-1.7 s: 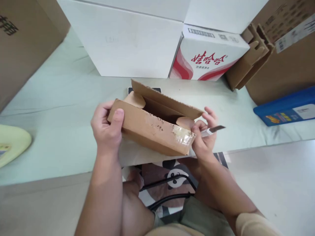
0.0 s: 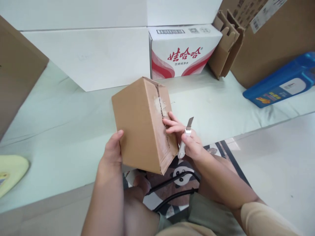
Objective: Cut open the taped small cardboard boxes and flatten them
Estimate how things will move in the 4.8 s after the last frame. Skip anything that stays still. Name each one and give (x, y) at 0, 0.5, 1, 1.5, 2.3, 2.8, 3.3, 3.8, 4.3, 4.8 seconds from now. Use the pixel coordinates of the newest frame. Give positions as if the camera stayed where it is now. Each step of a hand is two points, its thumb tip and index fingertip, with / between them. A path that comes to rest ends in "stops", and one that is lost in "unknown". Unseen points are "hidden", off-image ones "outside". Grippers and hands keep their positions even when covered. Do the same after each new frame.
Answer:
white utility knife: (187, 136) (198, 120) (183, 118) (183, 121) (177, 125) (172, 127) (181, 125) (181, 124) (175, 124) (166, 135)
left hand: (120, 130)/(129, 124) (120, 127)/(127, 123) (129, 134)/(132, 126) (128, 135)/(131, 120) (125, 132)/(128, 116) (119, 131)/(126, 116) unknown
right hand: (180, 136)/(165, 134) (198, 112)/(188, 116) (183, 121)/(176, 112) (183, 124)/(174, 114) (179, 130)/(170, 128) (174, 133)/(165, 130) (182, 131)/(171, 123) (183, 128)/(173, 116) (179, 131)/(170, 119) (171, 139)/(165, 123)

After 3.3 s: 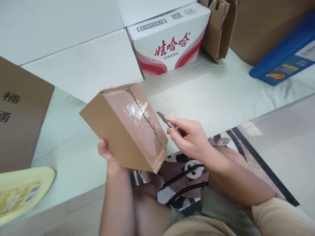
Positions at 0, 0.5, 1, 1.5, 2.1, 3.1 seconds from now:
small brown cardboard box: (135, 131) (136, 133) (137, 132) (132, 128) (116, 121) (143, 114)
white utility knife: (169, 125) (169, 123) (165, 123) (160, 135) (169, 131) (184, 122)
right hand: (171, 131)/(159, 124) (171, 128)/(160, 116) (169, 131)/(161, 119) (165, 139)/(158, 123) (168, 134)/(165, 137) (166, 133)/(173, 117)

